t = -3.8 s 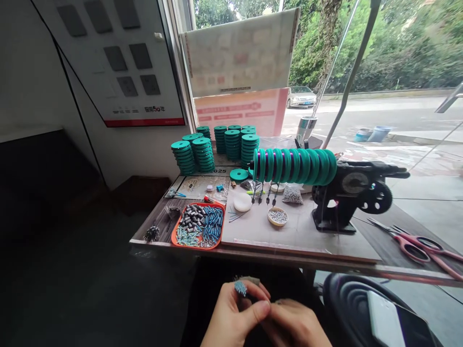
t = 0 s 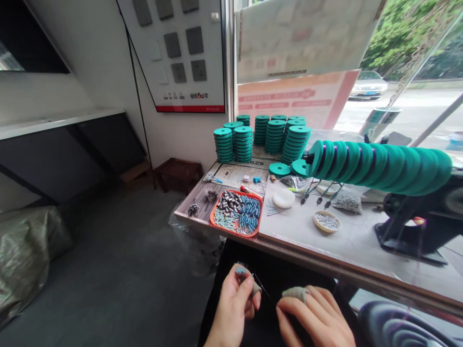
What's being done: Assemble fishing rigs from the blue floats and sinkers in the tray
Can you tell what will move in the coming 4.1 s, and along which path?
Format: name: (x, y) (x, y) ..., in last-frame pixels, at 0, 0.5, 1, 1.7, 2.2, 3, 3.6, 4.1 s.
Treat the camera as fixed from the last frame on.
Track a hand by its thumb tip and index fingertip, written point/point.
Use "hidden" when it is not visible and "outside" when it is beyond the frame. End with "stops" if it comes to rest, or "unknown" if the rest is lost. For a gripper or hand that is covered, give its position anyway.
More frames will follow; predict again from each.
bundle of light-blue rig stoppers on wires: (241, 273) (241, 275) (242, 275) (253, 303) (226, 268) (245, 270) (240, 270) (240, 270)
left hand: (254, 273)/(249, 284) (256, 274)/(251, 290) (256, 275)/(252, 294) (267, 292)/(261, 301) (239, 264)/(238, 283) (253, 274)/(251, 279) (254, 272)/(248, 280) (253, 274)/(248, 282)

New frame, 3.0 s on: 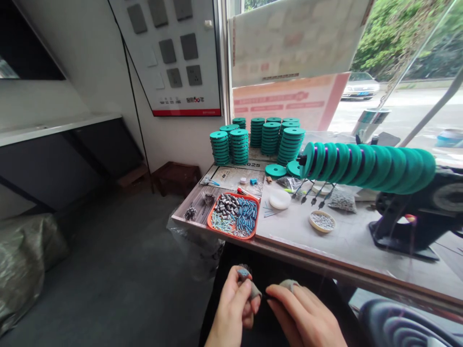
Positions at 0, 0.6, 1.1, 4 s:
left hand: (251, 277)/(250, 283) (252, 276)/(247, 283) (251, 277)/(246, 285) (222, 217)/(222, 220)
right hand: (280, 298)/(272, 298) (283, 302)/(278, 306) (280, 299)/(275, 307) (275, 304)/(269, 308)

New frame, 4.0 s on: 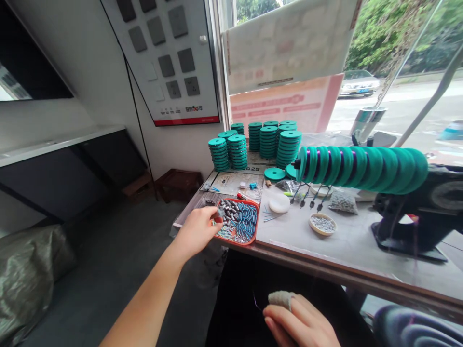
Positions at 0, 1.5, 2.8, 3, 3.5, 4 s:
bundle of light-blue rig stoppers on wires: hidden (222, 283) (226, 276) (240, 291) (251, 295) (234, 288)
thin fishing line: (256, 304) (254, 314) hidden hidden hidden hidden
left hand: (221, 224)/(221, 227) (252, 298)/(236, 277) (246, 277)/(247, 287) (264, 298)/(259, 301) (259, 294)/(259, 308) (260, 293)/(253, 290)
right hand: (273, 312)/(269, 316) (269, 316)/(268, 330) (276, 306)/(270, 309) (277, 305)/(271, 309) (275, 306)/(270, 310) (280, 303)/(273, 304)

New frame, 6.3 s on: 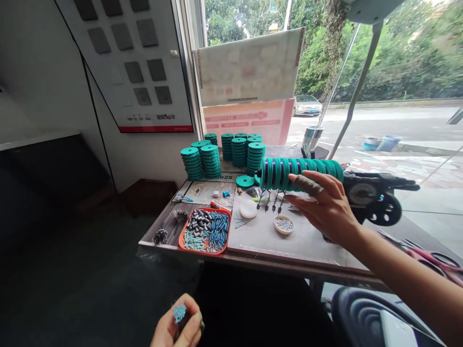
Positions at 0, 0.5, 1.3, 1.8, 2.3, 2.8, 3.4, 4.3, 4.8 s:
bundle of light-blue rig stoppers on wires: hidden (181, 305) (211, 297) (213, 299) (215, 301) (215, 301) (211, 302) (213, 304) (203, 290)
right hand: (295, 200)/(287, 199) (237, 316)/(232, 318) (247, 324)/(245, 329) (246, 323)/(243, 333) (247, 323)/(242, 333) (247, 323)/(242, 333) (249, 318)/(244, 321) (239, 322)/(241, 333) (244, 323)/(241, 328)

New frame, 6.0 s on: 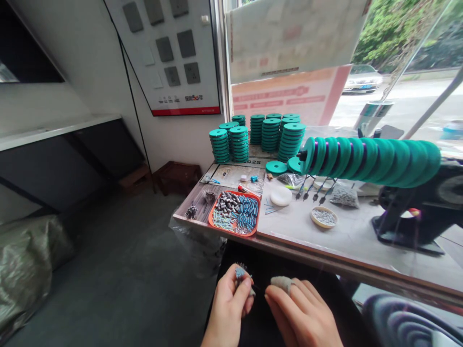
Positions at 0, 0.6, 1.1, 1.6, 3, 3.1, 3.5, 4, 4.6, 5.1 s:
bundle of light-blue rig stoppers on wires: (240, 273) (240, 273) (249, 285) (229, 267) (245, 275) (245, 277) (248, 285) (222, 257) (238, 273) (224, 267)
left hand: (255, 276)/(247, 287) (256, 276)/(248, 287) (258, 280)/(251, 297) (239, 264)/(240, 285) (253, 276)/(249, 295) (253, 277)/(249, 296) (263, 285)/(260, 297) (236, 266)/(234, 260) (264, 277)/(259, 283) (244, 271)/(227, 283)
right hand: (274, 295)/(270, 301) (276, 294)/(270, 300) (281, 290)/(274, 296) (266, 301)/(273, 323) (275, 290)/(274, 305) (279, 288)/(276, 300) (271, 294)/(264, 275) (279, 296)/(276, 304) (275, 291)/(269, 296) (330, 241)/(305, 233)

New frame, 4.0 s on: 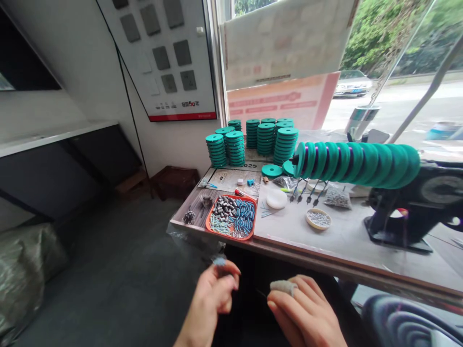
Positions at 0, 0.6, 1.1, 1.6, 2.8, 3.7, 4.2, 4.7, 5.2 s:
bundle of light-blue rig stoppers on wires: (220, 262) (235, 278) (221, 272) (218, 282) (221, 237) (231, 275) (242, 288) (249, 291) (227, 275)
thin fishing line: (262, 294) hidden hidden hidden (269, 271) hidden hidden hidden (262, 272)
small blue float: hidden hidden hidden hidden (237, 244) (249, 280) (256, 285) (262, 291) (278, 264)
left hand: (234, 270)/(231, 265) (261, 281)/(257, 287) (241, 275)/(225, 289) (246, 280)/(235, 300) (240, 244)/(235, 242) (254, 277)/(248, 282) (258, 287)/(255, 288) (265, 290)/(263, 291) (256, 282)/(246, 290)
right hand: (275, 300)/(273, 308) (272, 294)/(266, 300) (322, 242)/(299, 235) (257, 308)/(257, 315) (283, 282)/(279, 283) (282, 287)/(276, 290) (279, 289)/(271, 289) (276, 291)/(268, 291) (295, 269)/(285, 260)

